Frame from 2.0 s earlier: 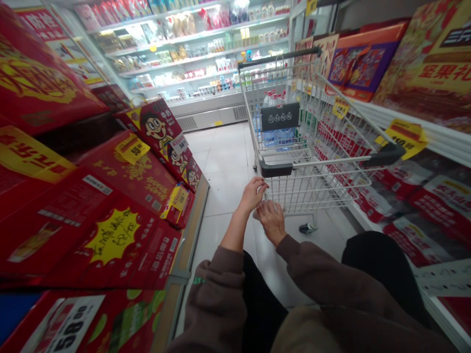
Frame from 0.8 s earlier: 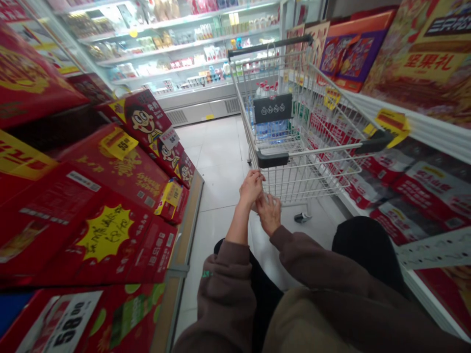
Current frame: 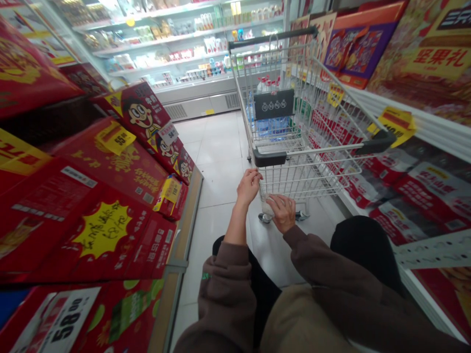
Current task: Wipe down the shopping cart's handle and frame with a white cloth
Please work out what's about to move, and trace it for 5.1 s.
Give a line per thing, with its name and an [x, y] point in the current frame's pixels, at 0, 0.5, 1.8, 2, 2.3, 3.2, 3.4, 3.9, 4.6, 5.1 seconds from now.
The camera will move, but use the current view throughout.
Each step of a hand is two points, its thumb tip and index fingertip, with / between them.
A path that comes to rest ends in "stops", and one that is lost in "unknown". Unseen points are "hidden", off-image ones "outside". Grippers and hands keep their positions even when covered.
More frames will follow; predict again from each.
white cloth: [269, 209] [273, 212] [276, 208] [275, 201] [281, 205] [283, 205] [287, 209] [289, 204] [294, 194] [298, 200]
left hand: [258, 177]/[263, 181] [258, 176]/[262, 181] [260, 178]/[260, 180] [258, 178]/[259, 175] [268, 182]/[262, 176] [269, 184]/[270, 181] [269, 184]/[270, 181] [268, 184]/[269, 181] [285, 191]/[291, 180] [280, 191]/[287, 177]
right hand: [272, 208]/[266, 202] [276, 208]/[271, 201] [278, 206]/[275, 199] [279, 204]/[275, 196] [282, 206]/[276, 198] [288, 206]/[282, 197] [291, 208]/[285, 200] [295, 203]/[289, 195] [298, 195]/[294, 189] [302, 199]/[297, 193]

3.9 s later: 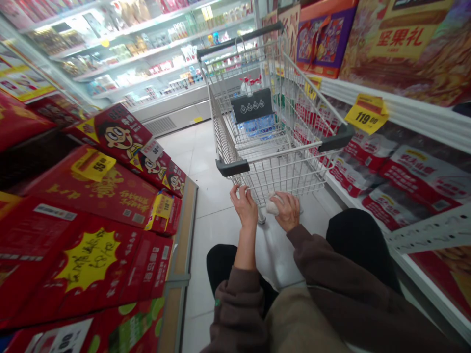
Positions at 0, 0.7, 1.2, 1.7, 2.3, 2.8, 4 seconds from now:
metal shopping cart: [269, 129] [268, 128] [267, 125] [264, 125] [253, 123] stops
white cloth: [272, 207] [276, 197] [281, 202] [286, 201] [280, 188] [288, 184] [289, 194]
left hand: [247, 191]/[248, 187] [265, 196]/[269, 184] [260, 196]/[265, 181] [254, 195]/[259, 180] [244, 193]/[247, 179] stops
right hand: [278, 206]/[271, 198] [279, 197]/[275, 192] [285, 200]/[279, 195] [290, 197]/[283, 190] [285, 189]/[276, 184] [289, 186]/[284, 180] [293, 196]/[288, 187]

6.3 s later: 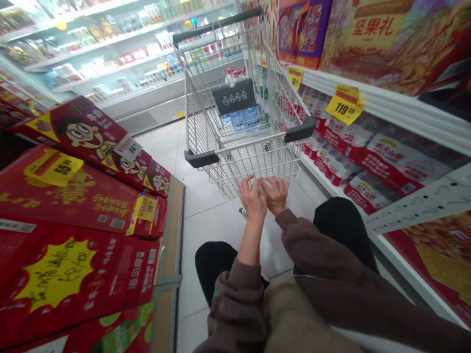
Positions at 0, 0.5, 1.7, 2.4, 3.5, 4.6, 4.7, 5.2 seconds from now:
metal shopping cart: [243, 118] [245, 115] [242, 123] [232, 127] [232, 137] [204, 141] [199, 142] [181, 136]
white cloth: [266, 189] [284, 184] [283, 133] [275, 134] [286, 146] [303, 146] [302, 140] [236, 139]
left hand: [252, 189]/[259, 178] [261, 193]/[267, 176] [236, 186]/[244, 178] [206, 144]/[211, 161] [229, 126]/[232, 139] [222, 122]/[214, 135] [223, 122]/[214, 136] [226, 123]/[226, 137]
right hand: [265, 186]/[262, 183] [287, 182]/[284, 177] [292, 141]/[280, 124] [285, 135]/[274, 128] [288, 150]/[277, 138] [312, 145]/[298, 136] [311, 140]/[300, 132] [249, 139]/[235, 129]

